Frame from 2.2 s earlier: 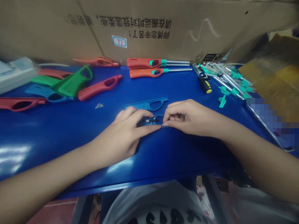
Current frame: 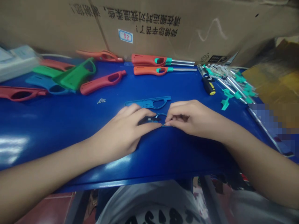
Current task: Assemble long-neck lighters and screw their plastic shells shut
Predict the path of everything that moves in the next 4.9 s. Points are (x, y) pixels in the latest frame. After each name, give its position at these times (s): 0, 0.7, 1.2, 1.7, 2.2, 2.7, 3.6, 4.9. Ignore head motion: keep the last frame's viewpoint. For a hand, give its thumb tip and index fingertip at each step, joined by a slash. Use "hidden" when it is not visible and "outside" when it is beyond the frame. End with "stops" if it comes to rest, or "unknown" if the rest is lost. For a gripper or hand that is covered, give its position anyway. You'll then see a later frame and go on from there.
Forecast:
green plastic trigger: (225, 105) (225, 105) (225, 105) (225, 105) (202, 94) (172, 107) (169, 107) (160, 121)
left hand: (141, 128)/(161, 125) (142, 129)/(160, 125) (146, 128)/(158, 120) (146, 127)/(156, 120) (144, 127)/(159, 121) (144, 127)/(157, 125) (146, 131)/(157, 125) (145, 129)/(157, 127)
right hand: (168, 122)/(168, 127) (166, 119)/(167, 123) (204, 83)/(197, 77) (225, 93)/(222, 89) (199, 91)/(192, 90) (178, 107)/(171, 105) (174, 109)/(175, 109) (168, 123)/(168, 124)

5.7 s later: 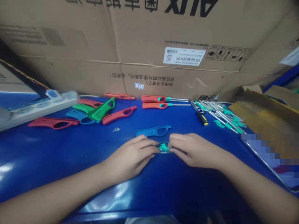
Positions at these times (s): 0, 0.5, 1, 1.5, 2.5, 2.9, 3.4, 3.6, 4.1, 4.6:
blue open lighter shell half: (158, 148) (158, 149) (157, 149) (157, 149) (157, 147) (158, 147) (153, 152) stops
metal neck tube with green tip: (187, 146) (187, 146) (187, 146) (187, 146) (184, 141) (184, 141) (180, 141) (176, 142) (177, 141) (179, 140)
green plastic trigger: (164, 147) (164, 148) (163, 148) (162, 147) (161, 147) (162, 147) (159, 153) stops
left hand: (153, 155)/(163, 154) (153, 155)/(162, 154) (154, 155)/(162, 155) (154, 155)/(161, 155) (152, 155)/(161, 153) (152, 155)/(162, 152) (157, 155)/(158, 144) (156, 156)/(158, 148) (155, 154)/(158, 147) (154, 155)/(160, 147)
right hand: (172, 150)/(174, 153) (174, 150)/(176, 154) (176, 149)/(173, 155) (176, 148)/(171, 153) (176, 148)/(170, 151) (175, 148)/(169, 153) (168, 154)/(166, 155) (166, 153)/(167, 145) (168, 153)/(166, 150) (166, 153)/(163, 143)

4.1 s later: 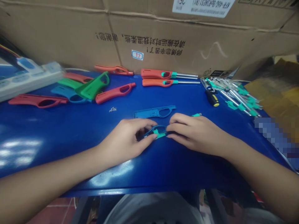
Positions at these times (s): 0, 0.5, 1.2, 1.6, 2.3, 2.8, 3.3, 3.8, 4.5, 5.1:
blue open lighter shell half: (150, 133) (151, 134) (151, 135) (151, 135) (157, 130) (157, 132) (157, 133) (156, 132) stops
metal neck tube with green tip: (185, 122) (188, 121) (186, 122) (187, 123) hidden hidden (196, 131) (195, 128) stops
green plastic trigger: (159, 134) (160, 134) (160, 136) (160, 135) (163, 130) (162, 131) (160, 132) (161, 130) stops
left hand: (156, 136)/(159, 128) (155, 137)/(162, 129) (155, 139)/(166, 127) (157, 137)/(163, 129) (153, 133)/(161, 127) (153, 138)/(159, 129) (151, 138)/(157, 131) (148, 139)/(157, 131) (149, 138)/(159, 136) (151, 139)/(160, 135)
right hand: (171, 135)/(169, 132) (168, 135)/(165, 125) (166, 138)/(163, 130) (165, 136)/(165, 129) (172, 132)/(165, 121) (170, 137)/(162, 129) (166, 142)/(161, 132) (165, 136)/(162, 134) (167, 128)/(171, 126) (170, 128)/(169, 129)

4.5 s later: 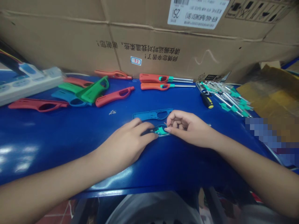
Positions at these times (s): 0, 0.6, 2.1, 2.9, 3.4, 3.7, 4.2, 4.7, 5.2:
metal neck tube with green tip: (192, 128) (192, 128) (187, 130) hidden hidden hidden (177, 126) (185, 121) (182, 124)
right hand: (165, 129)/(169, 127) (168, 129)/(167, 130) (178, 138)/(173, 136) (176, 137)/(171, 136) (175, 134)/(171, 134) (175, 133)/(169, 133) (175, 132)/(170, 135) (173, 133)/(169, 131) (175, 132)/(170, 133)

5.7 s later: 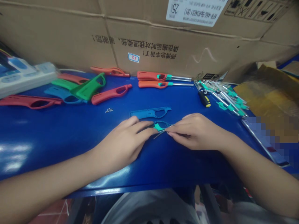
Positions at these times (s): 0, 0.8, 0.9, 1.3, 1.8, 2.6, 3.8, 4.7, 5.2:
metal neck tube with green tip: (176, 125) (177, 125) (176, 125) (185, 122) (193, 128) stops
clear lighter fuel tank with valve: hidden hidden hidden hidden hidden hidden (144, 118) (150, 128) (152, 131)
left hand: (147, 138)/(158, 133) (148, 137)/(158, 132) (148, 137)/(158, 132) (148, 137)/(158, 132) (147, 137)/(160, 133) (145, 134)/(158, 129) (151, 120)/(151, 114) (153, 133)/(158, 124) (154, 135)/(159, 128)
right hand: (171, 134)/(165, 135) (171, 137)/(164, 135) (171, 137)/(164, 135) (171, 137)/(164, 138) (201, 92)/(195, 89) (212, 93)/(211, 89) (161, 135)/(160, 136) (160, 132)/(164, 130) (161, 131)/(161, 132)

